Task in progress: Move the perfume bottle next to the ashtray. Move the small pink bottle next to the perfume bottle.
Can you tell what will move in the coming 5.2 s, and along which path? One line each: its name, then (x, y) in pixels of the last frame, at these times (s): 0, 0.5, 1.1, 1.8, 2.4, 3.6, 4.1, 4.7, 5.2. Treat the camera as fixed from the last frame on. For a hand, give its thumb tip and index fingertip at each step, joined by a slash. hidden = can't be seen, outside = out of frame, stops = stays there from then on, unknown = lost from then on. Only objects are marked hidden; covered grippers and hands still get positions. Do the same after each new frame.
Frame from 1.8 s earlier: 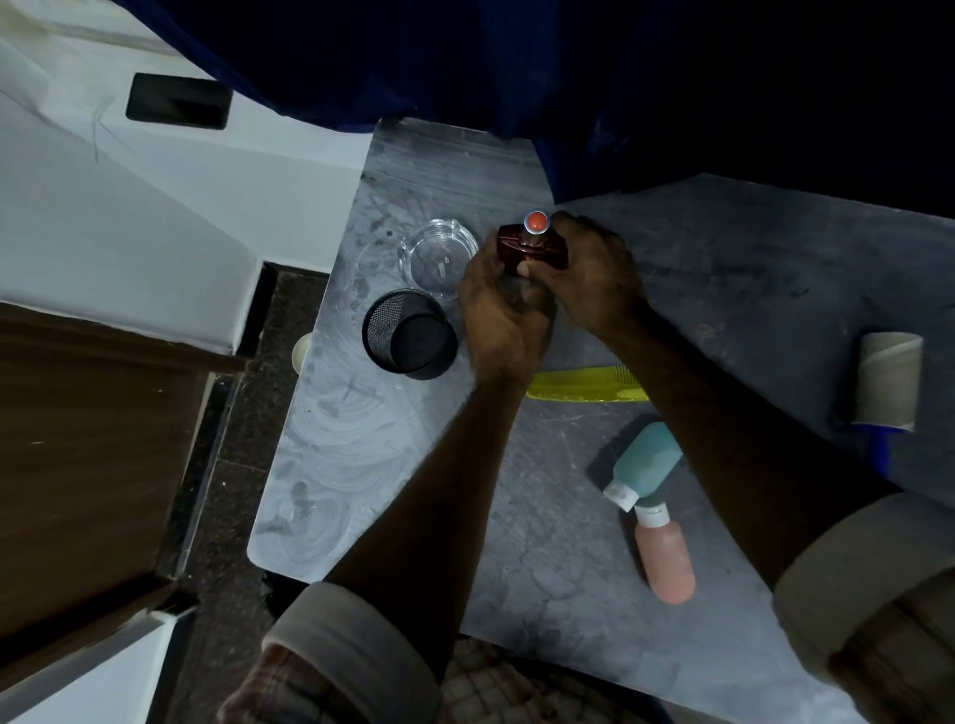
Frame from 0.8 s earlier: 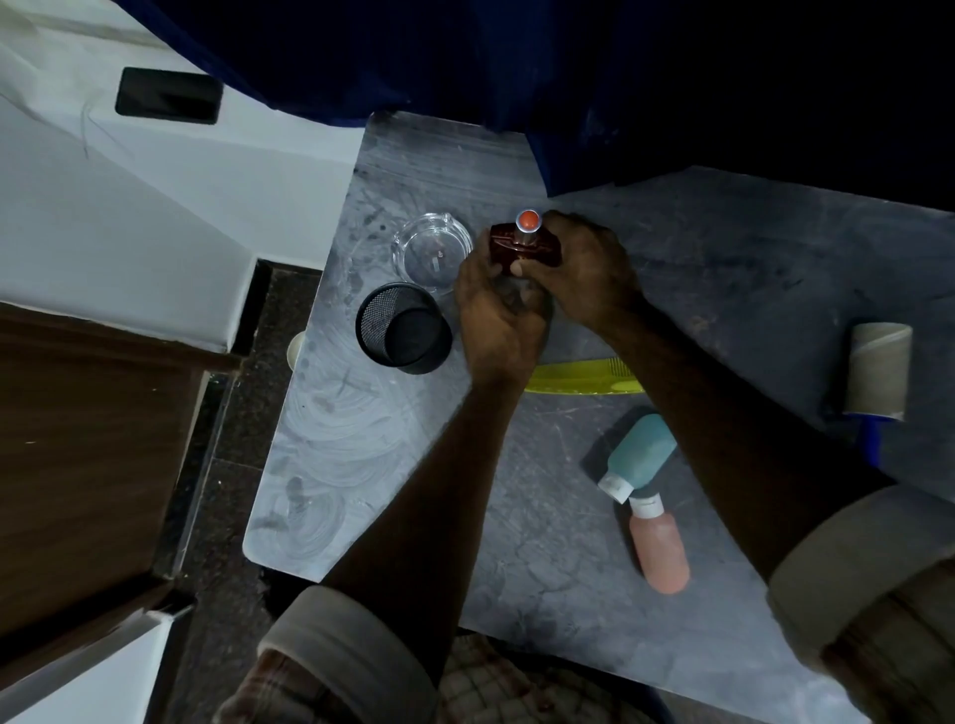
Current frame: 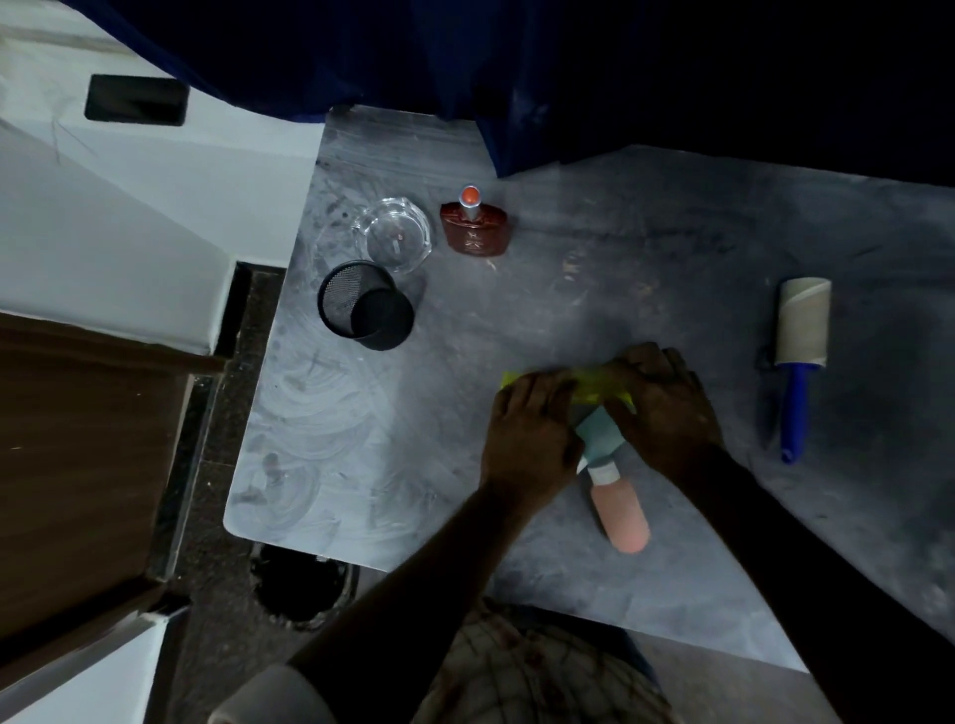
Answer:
small pink bottle: (618, 509) (618, 509) (618, 509) (666, 556) (585, 394) (469, 272) stops
small light blue bottle: (598, 436) (598, 436) (598, 436) (598, 436) (598, 436) (598, 436) (598, 436) (598, 436) (628, 492)
left hand: (571, 444)/(565, 385) (614, 521)/(605, 464) (586, 535)/(590, 495) (613, 545)/(622, 508) (565, 422)/(570, 372) (456, 285)/(447, 265) (457, 293)/(431, 265) (563, 470)/(569, 428) (646, 516)/(626, 488)
right hand: (618, 410)/(614, 377) (650, 480)/(655, 438) (639, 583)/(666, 554) (661, 570)/(690, 561) (590, 431)/(587, 396) (468, 288)/(474, 258) (467, 295)/(477, 261) (596, 449)/(604, 404) (650, 533)/(670, 525)

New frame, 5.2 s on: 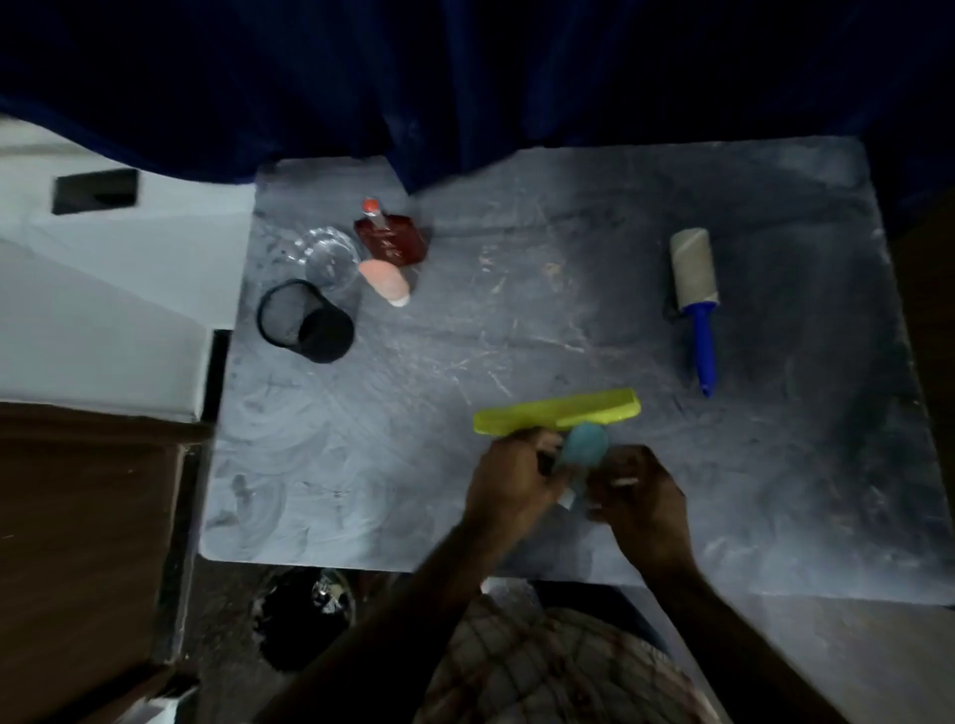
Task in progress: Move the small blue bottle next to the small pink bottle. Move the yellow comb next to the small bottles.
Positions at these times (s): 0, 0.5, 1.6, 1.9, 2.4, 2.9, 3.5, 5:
small light blue bottle: (579, 455) (455, 374) (380, 322) stops
yellow comb: (557, 412) (557, 412) (557, 412) (557, 412) (557, 412) (555, 411) (520, 355) (447, 304)
left hand: (580, 461)/(564, 444) (444, 401)/(424, 367) (383, 345)/(351, 319) (378, 348)/(345, 319) (383, 393)/(346, 358) (523, 435)/(522, 388) (499, 396)/(492, 388) (460, 367)/(425, 329)
right hand: (591, 480)/(605, 466) (469, 389)/(468, 375) (395, 326)/(395, 313) (391, 328)/(393, 316) (429, 342)/(427, 315) (581, 425)/(574, 404) (521, 362)/(541, 352) (451, 289)/(455, 257)

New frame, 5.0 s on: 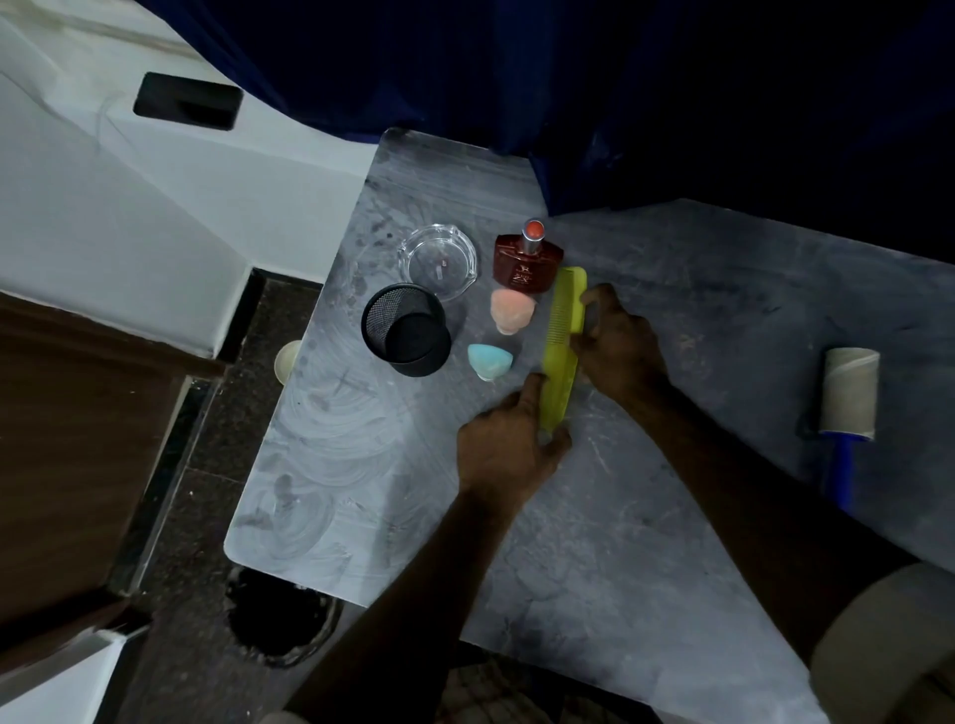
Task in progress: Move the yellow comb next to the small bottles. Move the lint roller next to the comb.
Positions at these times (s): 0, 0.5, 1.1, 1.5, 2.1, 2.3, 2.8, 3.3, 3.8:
lint roller with blue handle: (848, 427) (848, 427) (848, 427) (848, 427) (848, 427) (846, 429) (677, 383) (604, 355) (608, 355)
left hand: (565, 428)/(533, 373) (555, 416)/(534, 366) (563, 429)/(537, 379) (650, 445)/(630, 393) (828, 503)/(817, 462) (829, 485)/(826, 471) (668, 480)/(671, 427) (579, 443)/(590, 389) (592, 443)/(590, 386)
right hand: (573, 336)/(586, 301) (572, 335)/(588, 297) (574, 334)/(596, 296) (659, 392)/(686, 358) (867, 486)/(883, 469) (851, 481)/(847, 480) (676, 435)/(677, 431) (619, 404)/(609, 399) (608, 403)/(608, 403)

